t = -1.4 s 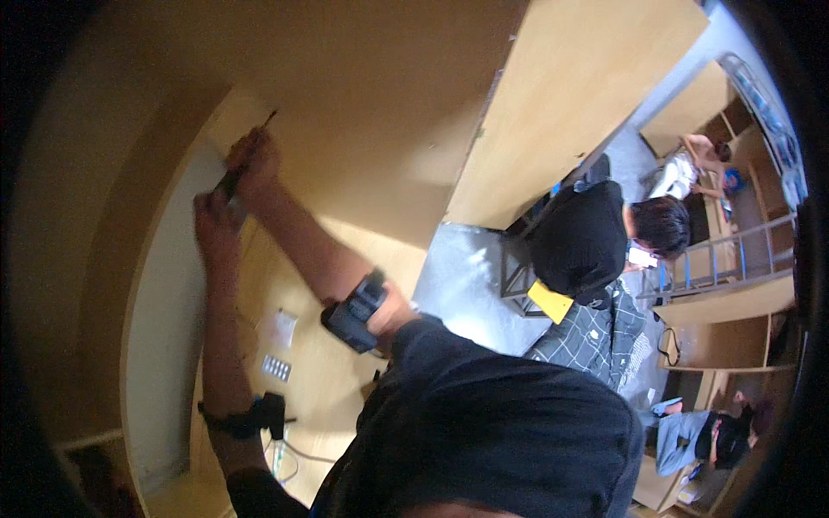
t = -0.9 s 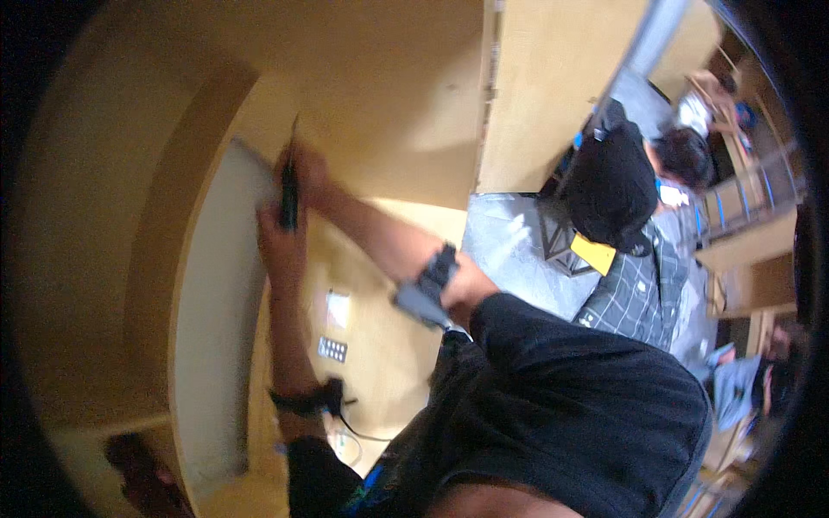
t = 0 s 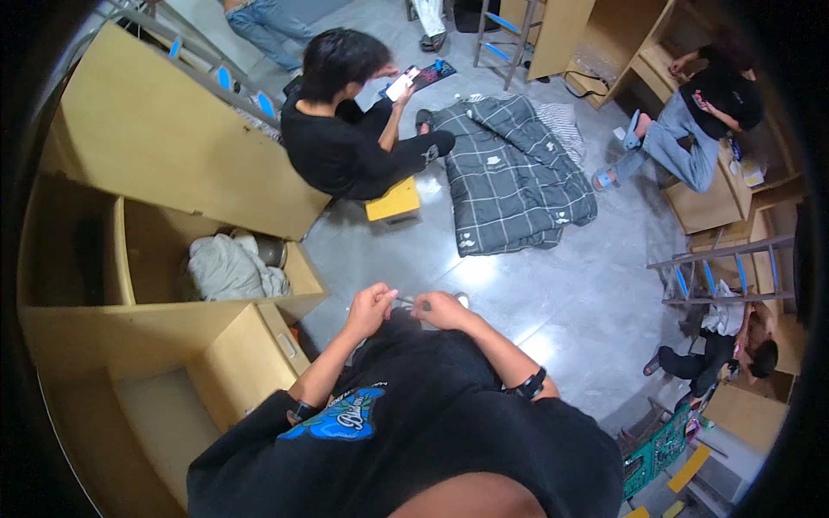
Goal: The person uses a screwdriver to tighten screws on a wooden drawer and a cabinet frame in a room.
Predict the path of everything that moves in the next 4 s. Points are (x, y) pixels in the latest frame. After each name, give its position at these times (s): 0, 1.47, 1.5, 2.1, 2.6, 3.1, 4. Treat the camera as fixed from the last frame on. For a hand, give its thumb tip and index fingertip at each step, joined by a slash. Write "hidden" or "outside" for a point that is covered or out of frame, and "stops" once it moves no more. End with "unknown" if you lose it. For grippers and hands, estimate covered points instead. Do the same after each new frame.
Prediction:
green-handled screwdriver: (412, 303) (445, 33) (444, 29) (396, 30) (362, 6) (299, 41) (291, 40)
left hand: (393, 292)/(389, 304) (363, 49)/(349, 52) (366, 48)/(352, 51) (366, 61)/(356, 64) (290, 67)/(286, 74) (245, 90)/(241, 97) (212, 80)/(211, 85)
right hand: (414, 314)/(419, 310) (446, 35)/(452, 35) (444, 32)/(449, 32) (402, 29)/(405, 27) (365, 10)/(369, 8) (300, 37)/(304, 36) (292, 39)/(296, 39)

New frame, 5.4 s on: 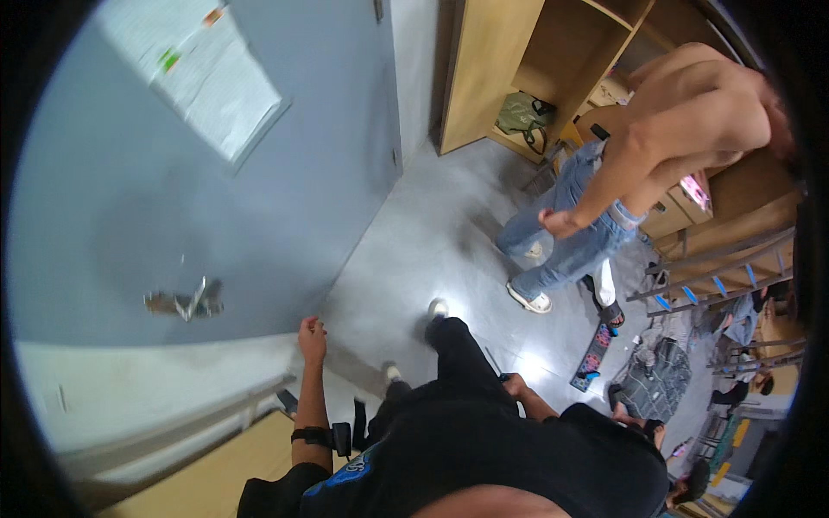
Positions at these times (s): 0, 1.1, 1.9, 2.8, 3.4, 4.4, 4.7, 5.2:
green-handled screwdriver: (500, 372) (557, 128) (593, 116) (598, 112) (598, 214) (651, 259) (624, 151) (582, 89)
metal pull handle: hidden hidden hidden hidden hidden (582, 87) (580, 84) (586, 106)
yellow chair: hidden (559, 207) (559, 207) (559, 207) (567, 203) (584, 239) (596, 203) (596, 203)
left hand: (322, 324)/(320, 320) (489, 112)/(488, 115) (570, 79)/(569, 81) (601, 99)/(602, 106) (569, 103)/(569, 110) (585, 88)/(579, 82) (583, 85)/(579, 82) (588, 104)/(584, 106)
right hand: (497, 383)/(499, 384) (552, 130)/(548, 124) (591, 115)/(591, 116) (594, 106)/(594, 110) (597, 205)/(587, 210) (650, 253)/(647, 259) (623, 150)/(624, 148) (581, 88)/(583, 93)

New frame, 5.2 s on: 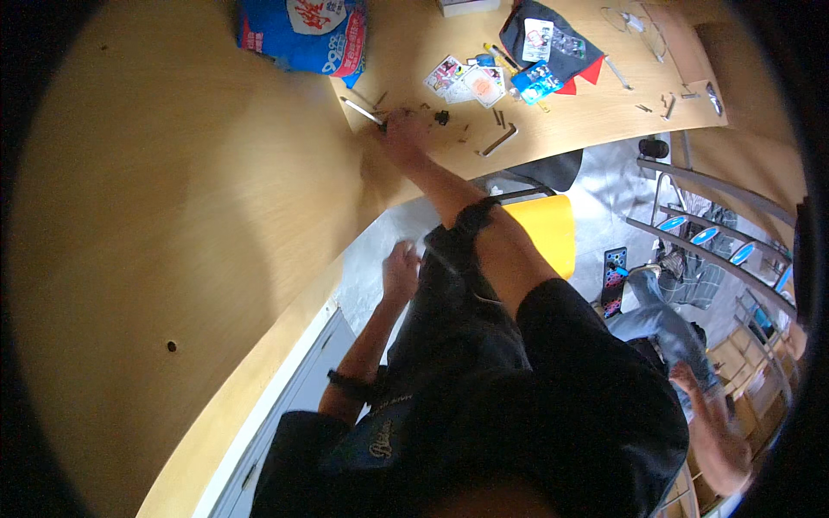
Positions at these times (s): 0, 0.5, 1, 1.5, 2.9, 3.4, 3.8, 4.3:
green-handled screwdriver: (378, 123) (415, 194) (405, 374) (344, 415) (356, 443) (370, 436) (369, 441) (376, 435)
metal pull handle: (413, 251) (383, 295) (364, 374) (322, 411) (347, 438) (363, 432) (364, 437) (370, 431)
wooden wardrobe door: (227, 401) (227, 401) (227, 401) (227, 401) (255, 404) (303, 417) stops
left hand: (414, 245)/(411, 240) (392, 293)/(397, 294) (382, 371)/(387, 369) (321, 407)/(324, 399) (285, 410)/(290, 407) (327, 427)/(331, 424) (347, 438)/(350, 438) (354, 439)/(362, 436)
right hand: (376, 130)/(388, 126) (404, 207)/(406, 209) (389, 383)/(389, 378) (331, 419)/(338, 409) (345, 441)/(347, 437) (358, 433)/(358, 428) stops

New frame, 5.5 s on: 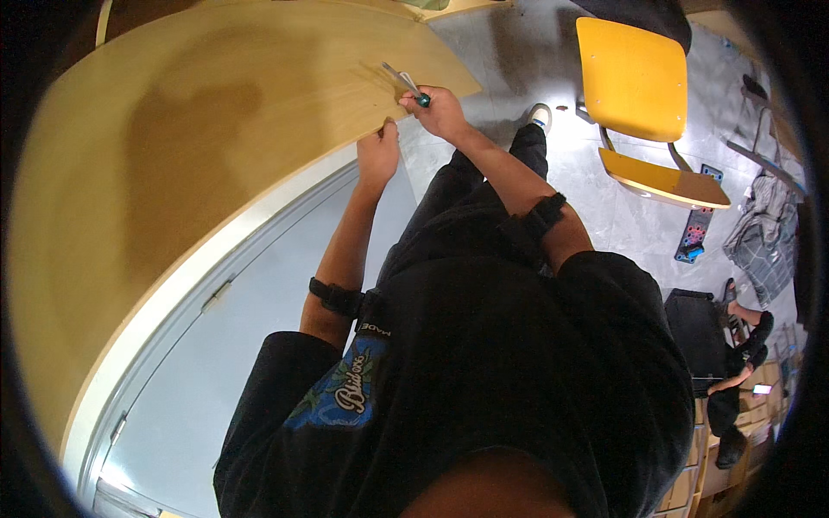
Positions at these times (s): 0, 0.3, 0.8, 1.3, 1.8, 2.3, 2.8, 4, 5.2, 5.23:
green-handled screwdriver: (416, 93) (402, 91) (393, 92) (389, 124) (458, 140) (432, 87) (416, 90) (447, 178) (431, 113) (432, 112)
metal pull handle: (408, 83) (395, 81) (384, 79) (384, 112) (454, 128) (435, 77) (414, 81) (424, 166) hidden hidden
wooden wardrobe door: (194, 155) (194, 154) (190, 159) (187, 160) (192, 145) (205, 141) (200, 150) (178, 122) (190, 173) (190, 172)
left hand: (390, 117)/(395, 131) (388, 122)/(391, 129) (392, 118)/(390, 116) (384, 134)/(389, 134) (425, 125)/(442, 126) (395, 113)/(391, 113) (383, 114)/(383, 111) (411, 154)/(428, 150) (390, 122)/(381, 115) (390, 122)/(382, 117)
right hand: (402, 101)/(407, 101) (385, 102)/(387, 101) (377, 100)/(382, 98) (397, 130)/(381, 107) (440, 140)/(446, 127) (418, 95)/(423, 96) (406, 94)/(416, 97) (428, 187)/(432, 191) (434, 114)/(438, 114) (434, 114)/(439, 114)

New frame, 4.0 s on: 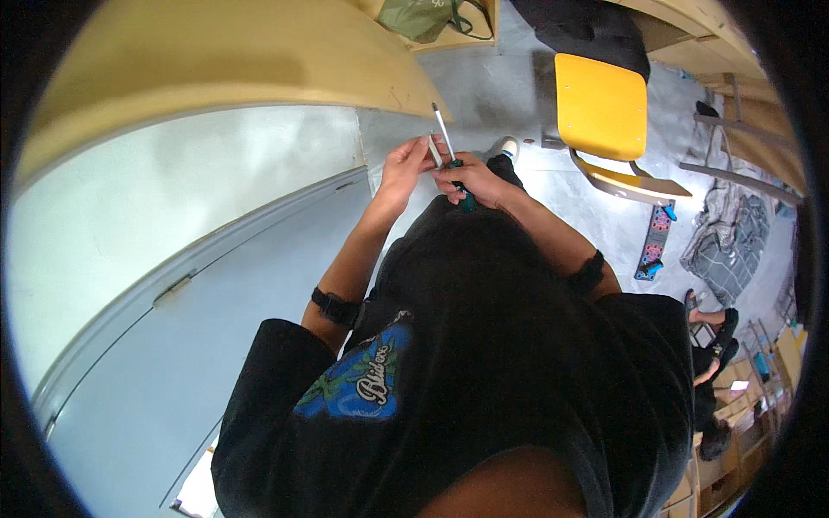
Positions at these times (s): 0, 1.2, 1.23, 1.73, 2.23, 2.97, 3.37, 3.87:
green-handled screwdriver: (455, 163) (439, 111) (439, 111) (433, 113) (438, 117) (445, 122) (443, 124) (442, 72)
wooden wardrobe door: (207, 58) (203, 110) (204, 110) (209, 111) (207, 120) (203, 121) (205, 121) (204, 107)
left hand: (425, 137)/(438, 139) (403, 111)/(394, 107) (403, 112)/(393, 109) (400, 111)/(393, 112) (398, 116)/(391, 114) (400, 114)/(389, 109) (399, 115)/(388, 111) (404, 118)/(399, 113)
right hand: (437, 170)/(438, 176) (443, 111)/(443, 115) (443, 111)/(443, 115) (435, 113)/(437, 120) unknown

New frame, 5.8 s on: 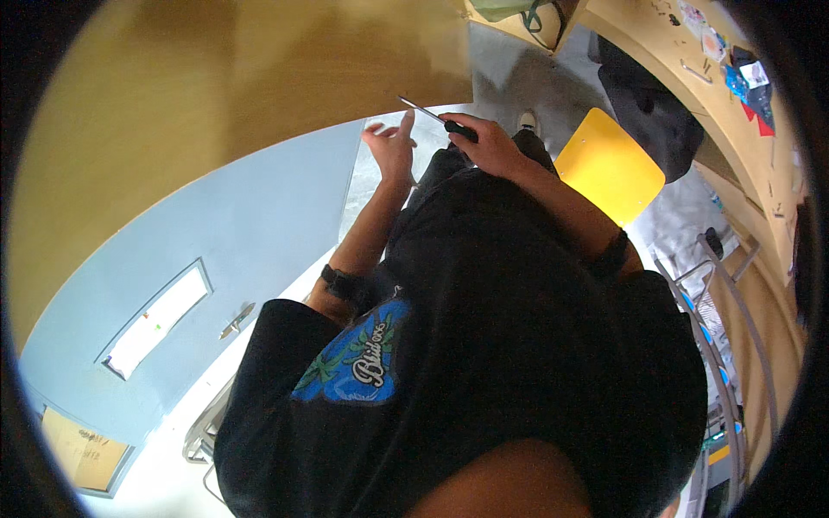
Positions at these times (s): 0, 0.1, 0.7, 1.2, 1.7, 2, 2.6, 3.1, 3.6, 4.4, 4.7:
green-handled screwdriver: (444, 123) (444, 122) (434, 120) (430, 98) (462, 82) (484, 79) (500, 82) (504, 82) (497, 82) (471, 79) (469, 75)
metal pull handle: (412, 175) (412, 174) (416, 150) (413, 146) (378, 138) (400, 118) (408, 113) (405, 113) (400, 114) (400, 108) (405, 108)
wooden wardrobe door: (227, 84) (228, 81) (230, 79) (225, 82) (335, 30) outside outside outside outside outside outside
left hand: (411, 110)/(390, 123) (410, 106)/(380, 115) (404, 96)/(395, 97) (392, 92)/(382, 95) (379, 110)/(386, 98) (393, 80)/(406, 77) (409, 69)/(413, 79) (406, 69)/(414, 77) (405, 74)/(405, 91) (400, 67)/(405, 74) (403, 68)/(407, 77)
right hand: (452, 136)/(444, 118) (452, 135)/(444, 118) (442, 132)/(435, 115) (448, 108)/(425, 91) (476, 91)/(470, 74) (498, 91)/(488, 75) (511, 95)/(501, 75) (514, 91)/(504, 74) (505, 92)/(495, 75) (485, 67)/(489, 76) (485, 56)/(488, 73)

